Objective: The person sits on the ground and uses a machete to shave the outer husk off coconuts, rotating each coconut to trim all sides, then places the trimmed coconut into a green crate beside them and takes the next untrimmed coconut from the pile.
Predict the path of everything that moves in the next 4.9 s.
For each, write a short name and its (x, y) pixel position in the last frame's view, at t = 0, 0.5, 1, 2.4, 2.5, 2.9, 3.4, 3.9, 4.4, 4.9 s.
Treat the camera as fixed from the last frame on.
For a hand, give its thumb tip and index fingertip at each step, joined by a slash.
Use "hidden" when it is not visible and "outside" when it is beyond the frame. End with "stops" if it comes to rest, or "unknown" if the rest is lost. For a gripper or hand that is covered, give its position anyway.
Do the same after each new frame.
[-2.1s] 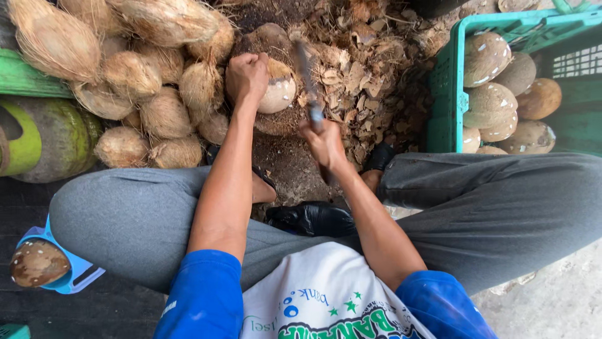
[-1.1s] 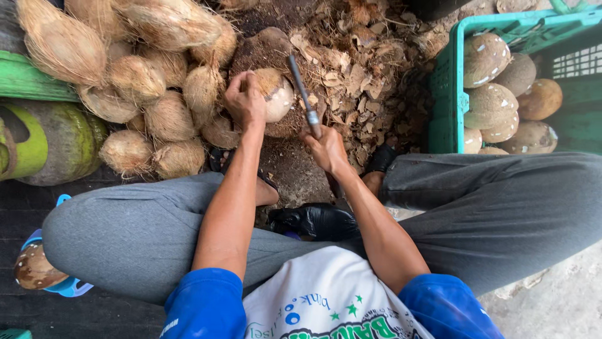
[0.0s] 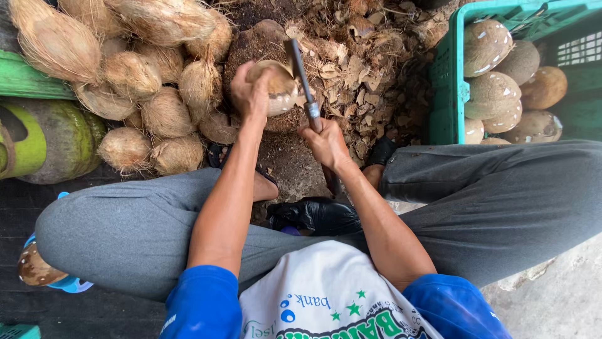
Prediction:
partly shaved coconut: (273, 89) (269, 82) (270, 82) (270, 84) (268, 85) (257, 87) (273, 82) (275, 85) (273, 87) (265, 87)
machete with wooden handle: (313, 111) (311, 108) (321, 101) (309, 116) (308, 119) (302, 113) (326, 93) (324, 99) (320, 103) (311, 110)
left hand: (271, 61)/(256, 56) (259, 48)/(261, 62) (261, 47)/(261, 61) (259, 53)/(261, 69) (259, 55)/(260, 64) (254, 60)/(246, 69) (260, 47)/(257, 68) (267, 56)/(261, 72) (263, 55)/(255, 68) (244, 57)/(246, 71)
right hand: (302, 131)/(303, 139) (298, 121)/(309, 137) (305, 114)/(313, 129) (295, 134)/(300, 139) (292, 129)/(302, 140) (291, 132)/(303, 143) (309, 110)/(322, 129) (315, 123)/(319, 133) (308, 120)/(320, 133) (300, 127)/(311, 140)

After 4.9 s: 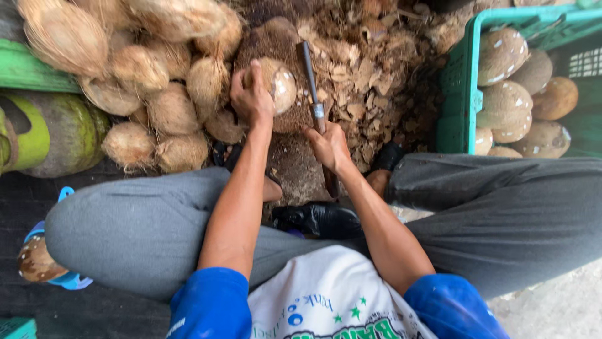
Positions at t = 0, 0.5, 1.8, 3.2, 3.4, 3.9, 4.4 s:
machete with wooden handle: (318, 112) (321, 109) (325, 102) (394, 81) (336, 94) (321, 107) (324, 107)
left hand: (252, 55)/(254, 70) (254, 57)/(246, 65) (270, 64)/(256, 79) (279, 46)/(265, 53) (263, 37)/(265, 52) (265, 40)/(269, 62) (267, 42)/(269, 62)
right hand: (306, 129)/(317, 142) (311, 126)/(315, 136) (315, 122)/(325, 134) (371, 93)/(376, 104) (324, 109)/(330, 114) (308, 115)/(320, 133) (310, 116)/(323, 133)

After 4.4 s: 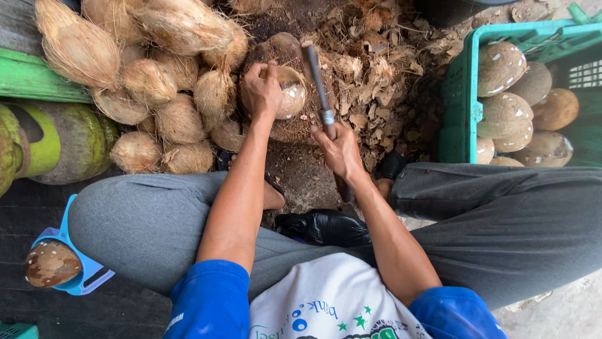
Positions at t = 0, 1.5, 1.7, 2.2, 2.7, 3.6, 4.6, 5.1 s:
machete with wooden handle: (327, 117) (338, 106) (323, 120) (322, 125) (342, 104) (320, 116) (324, 120) (325, 126)
left hand: (272, 54)/(273, 73) (278, 63)/(277, 75) (278, 61)/(277, 71) (286, 73)/(273, 76) (271, 60)/(274, 70) (273, 65)/(278, 75) (280, 67)/(282, 77) (271, 62)/(270, 65)
right hand: (313, 125)/(326, 142) (319, 121)/(327, 137) (311, 129)/(322, 145) (311, 132)/(324, 144) (324, 119)/(330, 138) (314, 131)/(317, 141) (315, 128)/(326, 145) (311, 136)/(317, 149)

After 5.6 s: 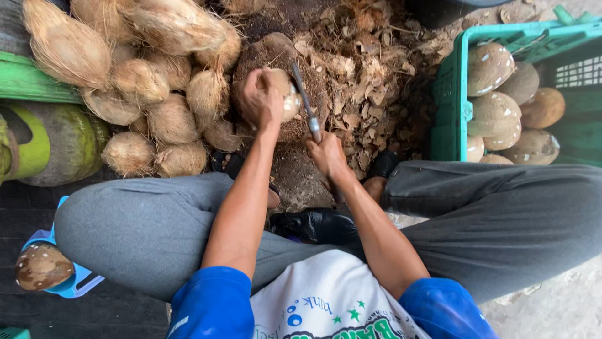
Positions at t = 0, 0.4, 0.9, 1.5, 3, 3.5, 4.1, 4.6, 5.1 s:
machete with wooden handle: (313, 125) (315, 120) (326, 113) (324, 110) (309, 118) (324, 108) (312, 124) (306, 128) (326, 123)

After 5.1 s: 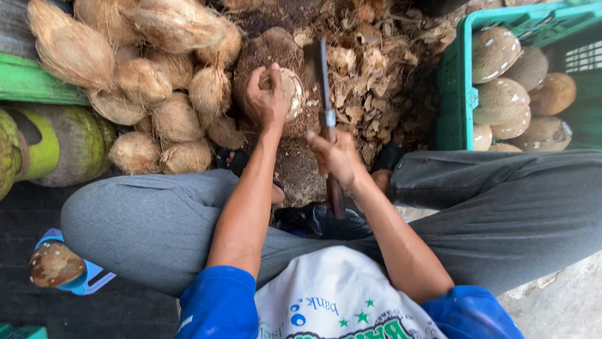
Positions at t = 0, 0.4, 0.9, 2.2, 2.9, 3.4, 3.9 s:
machete with wooden handle: (329, 118) (328, 108) (333, 101) (323, 114) (319, 111) (322, 106) (324, 109)
left hand: (276, 65)/(270, 72) (269, 67)/(268, 68) (267, 65)/(268, 67) (264, 68)/(265, 67) (265, 75)/(264, 75) (261, 74)/(261, 74) (284, 77)/(256, 70)
right hand: (310, 133)/(316, 144) (320, 123)/(324, 130) (314, 117)/(322, 133) (315, 123)/(318, 129) stops

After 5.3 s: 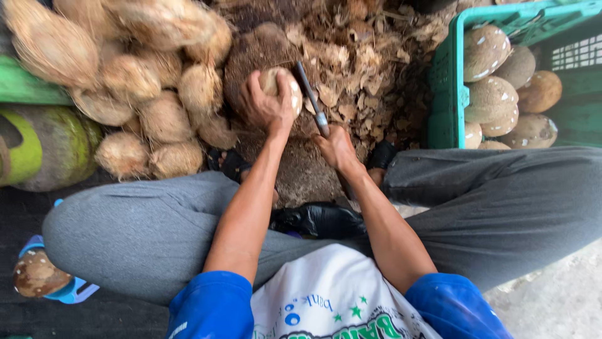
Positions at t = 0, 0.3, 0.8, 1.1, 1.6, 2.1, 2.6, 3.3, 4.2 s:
partly shaved coconut: (278, 93) (266, 94) (272, 91) (273, 89) (273, 89) (271, 88) stops
machete with wooden handle: (321, 121) (323, 116) (329, 101) (325, 100) (326, 98) (310, 107) (320, 98) (305, 115) (319, 99)
left hand: (280, 72)/(263, 74) (256, 64)/(238, 79) (257, 61)/(258, 64) (261, 62)/(258, 62) (262, 62)/(259, 64) (265, 61)/(257, 60) (262, 61)/(255, 60) (263, 68)/(253, 66) (264, 66)/(249, 68)
right hand: (312, 135)/(319, 143) (318, 135)/(322, 141) (313, 115)/(322, 131) (308, 117)/(319, 133) (307, 113)/(314, 131) (298, 120)/(305, 133) (304, 114)/(315, 128) (299, 124)/(306, 135) (303, 116)/(310, 130)

